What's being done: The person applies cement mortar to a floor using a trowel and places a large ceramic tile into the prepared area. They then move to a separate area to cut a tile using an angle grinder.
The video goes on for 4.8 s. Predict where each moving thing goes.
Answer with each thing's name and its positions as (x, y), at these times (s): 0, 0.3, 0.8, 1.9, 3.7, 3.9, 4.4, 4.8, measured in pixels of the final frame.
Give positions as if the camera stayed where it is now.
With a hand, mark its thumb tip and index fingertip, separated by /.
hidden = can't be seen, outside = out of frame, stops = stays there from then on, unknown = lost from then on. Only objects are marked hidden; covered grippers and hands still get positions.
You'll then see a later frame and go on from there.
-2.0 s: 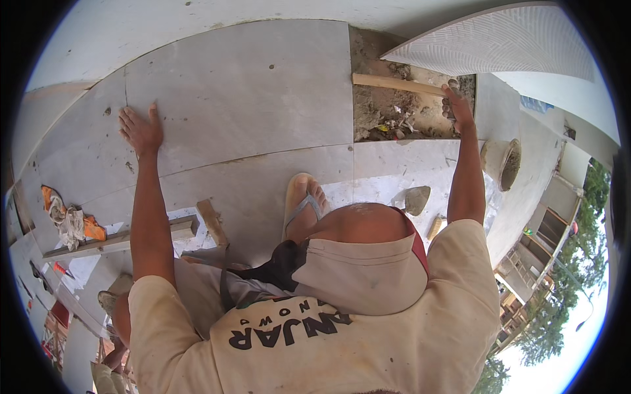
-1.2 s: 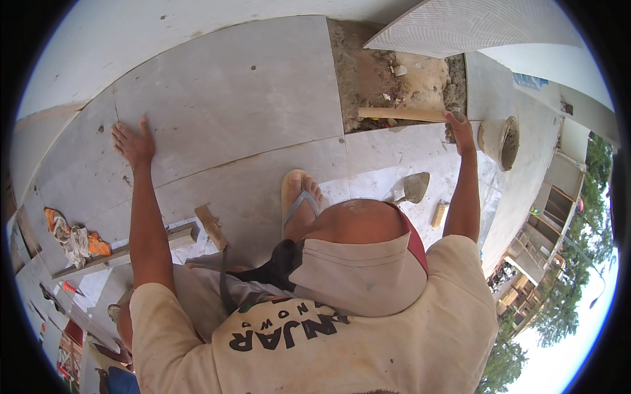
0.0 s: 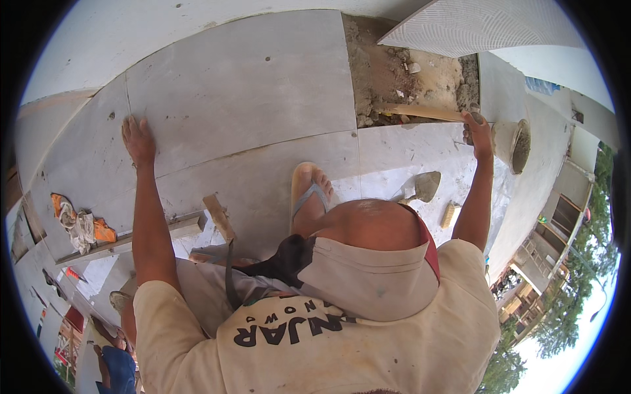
wooden-handled hammer: (434, 113) (437, 114) (424, 103) (446, 120) (489, 101) (481, 98) (466, 101) (470, 103)
orange and white rag: (82, 225) (82, 225) (82, 225) (82, 225) (193, 156) (241, 167) (262, 155) (269, 159)
left hand: (144, 120)/(130, 116) (133, 131)/(131, 127) (139, 151)/(131, 128) (104, 195)/(92, 190) (222, 166)/(210, 147) (261, 184)/(245, 170) (295, 154)/(286, 121) (302, 163)/(319, 130)
right hand: (464, 112)/(467, 118) (467, 115)/(466, 118) (462, 101)/(463, 104) (486, 119)/(498, 121) (495, 105)/(502, 111) (489, 108)/(487, 112) (465, 119)/(468, 125) (470, 125)/(482, 130)

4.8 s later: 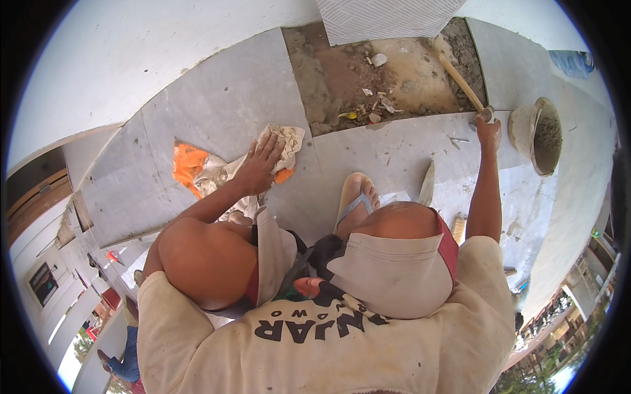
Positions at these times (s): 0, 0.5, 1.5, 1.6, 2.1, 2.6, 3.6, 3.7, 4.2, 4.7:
orange and white rag: (232, 172) (232, 188) (224, 186) stops
wooden-handled trowel: (426, 187) (426, 187) (338, 120) (346, 114) (327, 120) (334, 111) (334, 102) (332, 102) (331, 107) (329, 101)
left hand: (272, 175)/(283, 143) (275, 207)/(286, 184) (294, 183)/(291, 150) (295, 183)/(292, 150) (291, 185)/(289, 154) (289, 183)/(286, 152) (273, 174)/(269, 144) (275, 176)/(271, 147) (279, 184)/(272, 152) (280, 187)/(270, 151)
right hand: (480, 115)/(498, 121) (416, 211)/(425, 209) (327, 133)/(335, 138) (335, 130)/(343, 132) (319, 136)/(330, 136) (324, 132)/(336, 127) (344, 116)/(348, 116) (338, 114)/(341, 118) (331, 129)/(336, 126) (332, 122)/(336, 120)

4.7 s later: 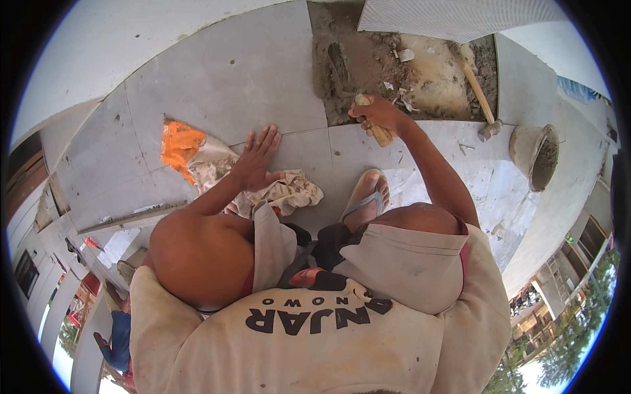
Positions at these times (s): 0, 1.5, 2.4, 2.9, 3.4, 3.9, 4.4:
wooden-handled trowel: (350, 91) (347, 69) (346, 51) (346, 39) (347, 47) (358, 106) (364, 97)
left hand: (283, 175)/(275, 135) (274, 161)/(257, 126) (273, 164)/(256, 126) (272, 164)/(266, 134) unknown
right hand: (351, 114)/(354, 112) (352, 78)/(354, 79) (351, 60)/(348, 57) (353, 59)/(360, 39) (351, 66)/(355, 46) (361, 127)/(370, 113) (370, 123)/(378, 105)

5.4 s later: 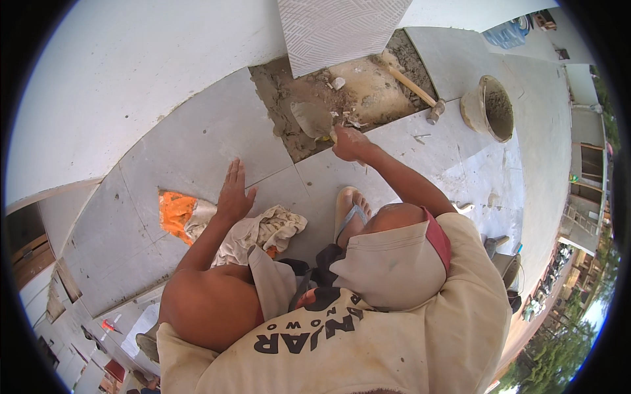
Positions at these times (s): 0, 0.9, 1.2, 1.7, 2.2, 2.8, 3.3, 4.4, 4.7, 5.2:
wooden-handled hammer: (413, 87) (413, 87) (413, 87) (413, 87) (413, 87) (410, 84) (408, 81) (466, 116) (467, 115) (486, 123)
wooden-handled trowel: (322, 129) (378, 155) (398, 142) (390, 147) (390, 147) (390, 147) (390, 147) (390, 147) (390, 147) (388, 134)
mortar bucket: (488, 108) (488, 108) (488, 108) (488, 108) (495, 94) (359, 94) (308, 119) (306, 120) (312, 121) (315, 121)
left hand: (253, 188)/(240, 161) (314, 116)/(298, 89) (277, 65)/(263, 49) (344, 44)/(340, 36) (403, 72)/(394, 59) (346, 117)/(328, 123) (306, 101)/(286, 115) (295, 112)/(285, 110) (302, 111)/(290, 110) (307, 110)/(293, 109)
right hand: (338, 143)/(339, 131) (393, 186)/(397, 171) (409, 168)/(412, 155) (482, 139)/(470, 140) (517, 120)/(517, 117) (414, 80)/(395, 76) (410, 94)/(411, 79) (453, 132)/(461, 127) (454, 130)/(461, 125) (388, 159)/(390, 146)

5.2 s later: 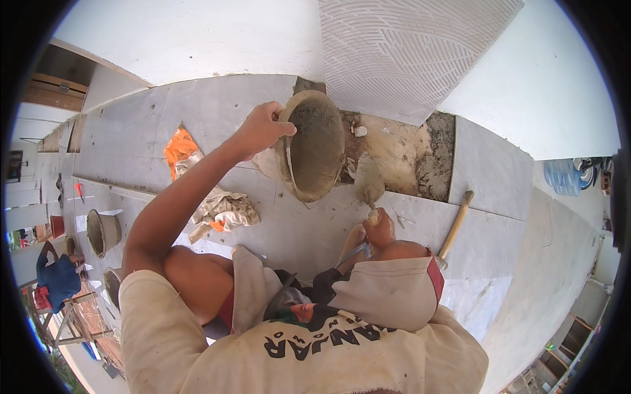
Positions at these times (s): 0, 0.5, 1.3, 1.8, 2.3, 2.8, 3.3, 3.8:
wooden-handled trowel: (372, 197) (343, 124) (317, 148) (309, 138) (294, 137) (314, 137) (285, 164) hidden
mortar bucket: (306, 146) (306, 153) (294, 145) (286, 144) (282, 135) (278, 134) (268, 130) (137, 167)
left hand: (294, 129)/(287, 124) (302, 139)/(297, 130) (283, 126)/(280, 114) (274, 116)/(268, 110) (266, 107)/(259, 102) (284, 113)/(278, 103) (261, 108)/(255, 98) (127, 167)/(129, 169)
right hand: (362, 220)/(373, 212) (364, 153)/(361, 133) (322, 177)/(327, 159) (309, 166)/(317, 149) (308, 166)/(306, 143) (310, 160)/(318, 148) (302, 160)/(292, 169) (364, 169)/(365, 151)

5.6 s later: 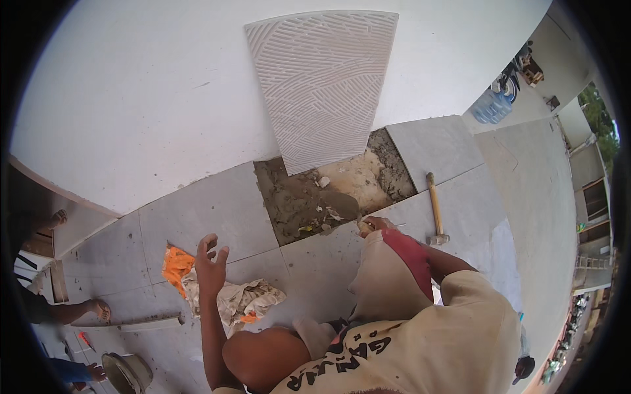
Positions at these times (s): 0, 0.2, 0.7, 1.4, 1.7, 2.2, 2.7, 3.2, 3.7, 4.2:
wooden-handled hammer: (435, 210) (435, 210) (435, 210) (433, 206) (443, 225) (465, 252) (463, 257) stops
wooden-handled trowel: (350, 212) (356, 225) (359, 228) (377, 239) stops
left hand: (224, 248)/(214, 235) (248, 202)/(241, 183) (329, 172)/(326, 154) (386, 175)/(377, 169) (387, 186)/(377, 182) (396, 176)/(387, 176) (398, 169)/(390, 174) (392, 163)/(392, 172) (398, 158)/(397, 167) (405, 156)/(399, 164)
right hand: (361, 233)/(364, 223) (361, 246)/(362, 235) (358, 250)/(357, 240) (428, 215)/(435, 208) (435, 236)/(443, 230) (458, 253)/(467, 249) (446, 219)/(452, 216) (442, 194)/(444, 194) (452, 171)/(449, 182) (458, 171)/(454, 176)

